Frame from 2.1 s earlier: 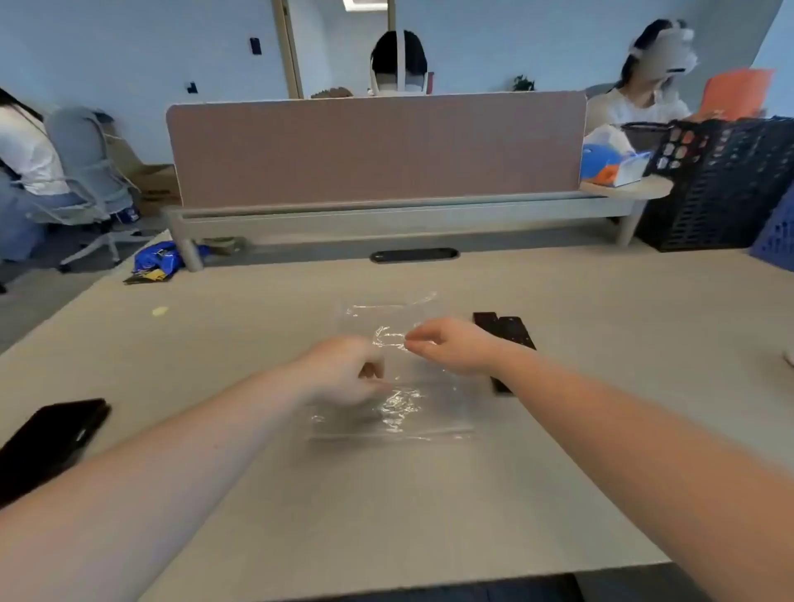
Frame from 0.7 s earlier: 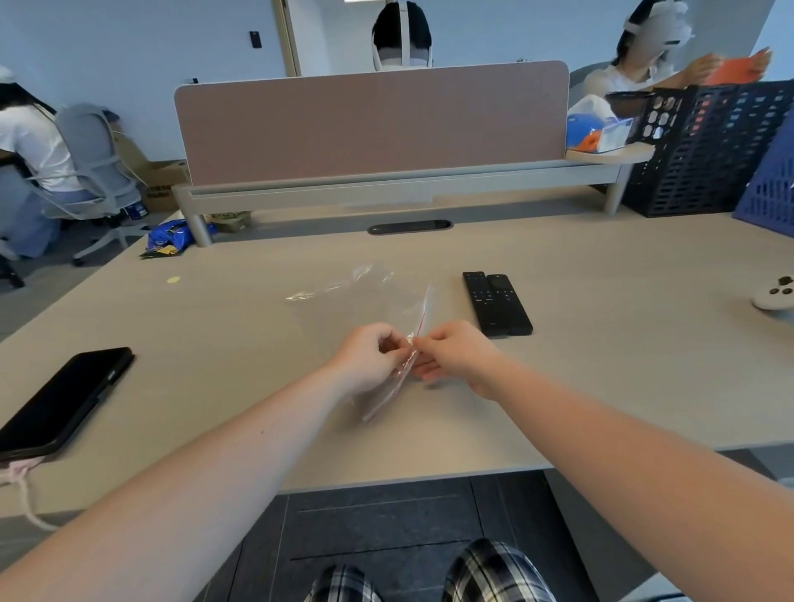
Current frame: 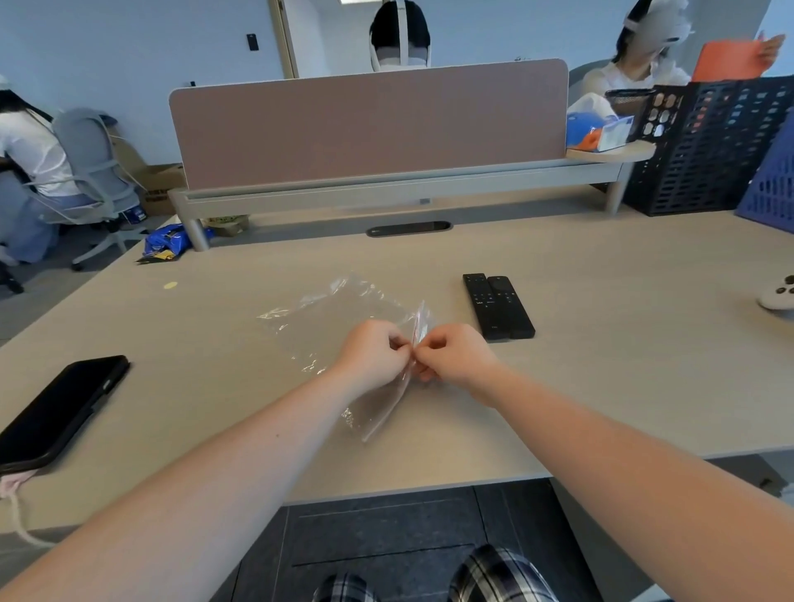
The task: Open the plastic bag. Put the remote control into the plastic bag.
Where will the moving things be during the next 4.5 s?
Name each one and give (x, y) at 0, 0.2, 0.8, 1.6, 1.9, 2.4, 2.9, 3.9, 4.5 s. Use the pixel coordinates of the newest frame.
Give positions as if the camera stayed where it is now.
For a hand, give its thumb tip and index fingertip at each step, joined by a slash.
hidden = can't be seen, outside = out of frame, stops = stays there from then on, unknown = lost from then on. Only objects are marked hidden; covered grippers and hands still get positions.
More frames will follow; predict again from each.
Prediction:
clear plastic zip bag: (354, 341) (351, 344) (390, 315) (391, 298) (392, 304) (398, 313) (377, 300) (394, 291) (405, 293)
black remote with square ends: (484, 305) (484, 305) (484, 305) (484, 305) (484, 305) (481, 301) (449, 280) (402, 322) (382, 304)
left hand: (405, 349)/(410, 359) (410, 357)/(415, 362) (354, 308)/(356, 313) (394, 316)/(376, 322) (366, 323)/(390, 299) (374, 325)/(392, 307) (355, 312)/(352, 315) (381, 309)/(380, 310) (398, 322)/(394, 326)
right hand: (423, 353)/(418, 363) (428, 355)/(421, 366) (455, 346)/(465, 348) (451, 342)/(458, 339) (458, 339)/(465, 338) (487, 327)/(486, 314) (462, 295)/(465, 295) (416, 331)/(419, 337) (408, 339)/(404, 342)

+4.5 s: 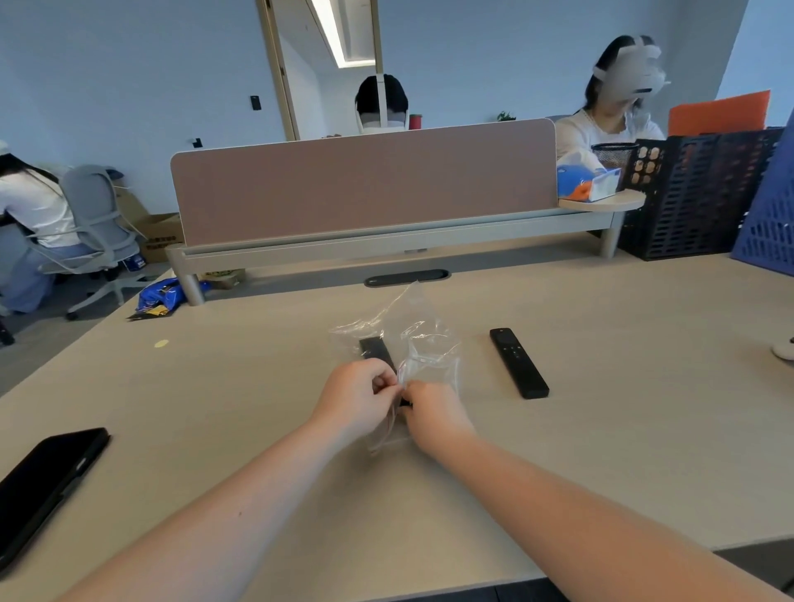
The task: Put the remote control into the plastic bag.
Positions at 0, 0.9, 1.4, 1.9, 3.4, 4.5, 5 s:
black remote with rounded ends: (519, 362) (519, 362) (519, 355) (490, 343) (415, 372) (400, 346) (400, 346)
left hand: (400, 386)/(396, 390) (391, 384)/(390, 386) (398, 380)/(401, 386) (396, 374)/(400, 382) (391, 371)/(390, 376) (388, 367)/(386, 374) (378, 408)/(380, 403)
right hand: (410, 402)/(406, 404) (418, 378)/(419, 400) (512, 380)/(518, 375) (515, 360)/(506, 341) (437, 400)/(437, 398) (426, 360)/(427, 355) (475, 359)/(477, 360)

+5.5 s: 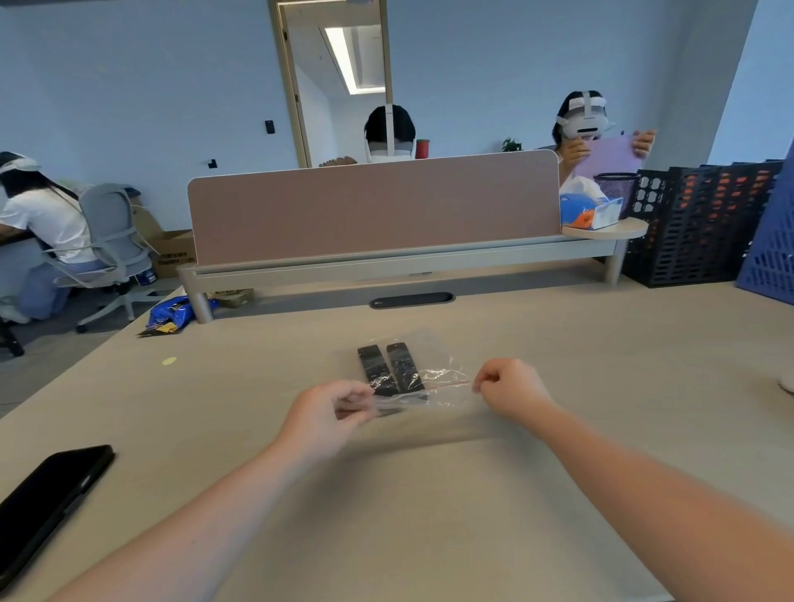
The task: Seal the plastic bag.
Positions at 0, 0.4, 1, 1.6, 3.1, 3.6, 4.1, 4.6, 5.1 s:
clear plastic zip bag: (409, 377) (403, 387) (396, 384) (394, 383) (407, 389) (406, 394) (403, 400) (402, 410) (401, 416)
left hand: (373, 418)/(380, 399) (387, 407)/(390, 409) (379, 413)/(381, 418) (382, 409)/(386, 411) (354, 416)/(357, 423) (343, 428)/(347, 436) (348, 429)/(340, 460) (345, 397)/(339, 387) (353, 396)/(364, 369)
right hand: (496, 386)/(473, 393) (414, 401)/(410, 385) (388, 410)/(385, 409) (385, 405)/(381, 406) (480, 403)/(480, 408) (507, 413)/(494, 418) (502, 411)/(486, 402) (460, 389)/(461, 380) (436, 387)/(437, 402)

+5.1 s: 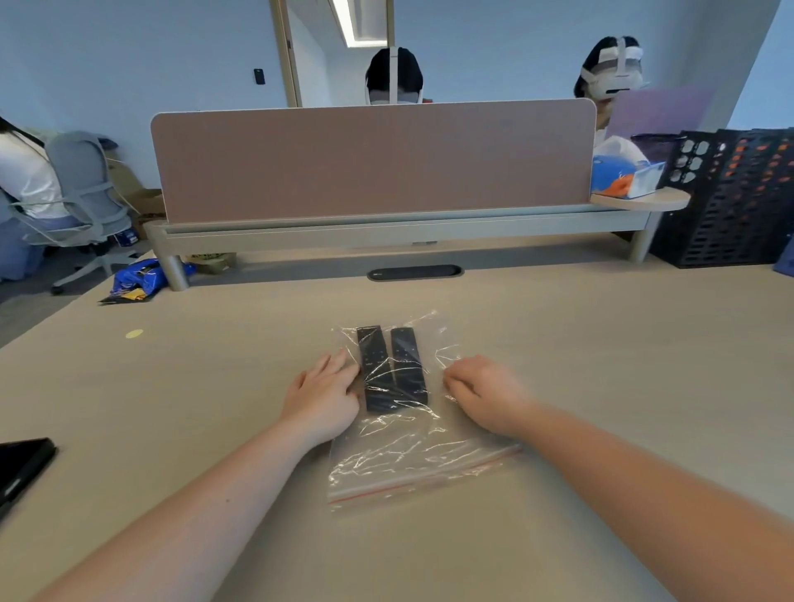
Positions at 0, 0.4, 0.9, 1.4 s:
left hand: (349, 385)/(361, 352) (352, 374)/(369, 346) (350, 374)/(356, 360) (338, 399)/(330, 377)
right hand: (448, 378)/(447, 394) (428, 372)/(421, 360) (440, 372)/(444, 345) (462, 382)/(472, 360)

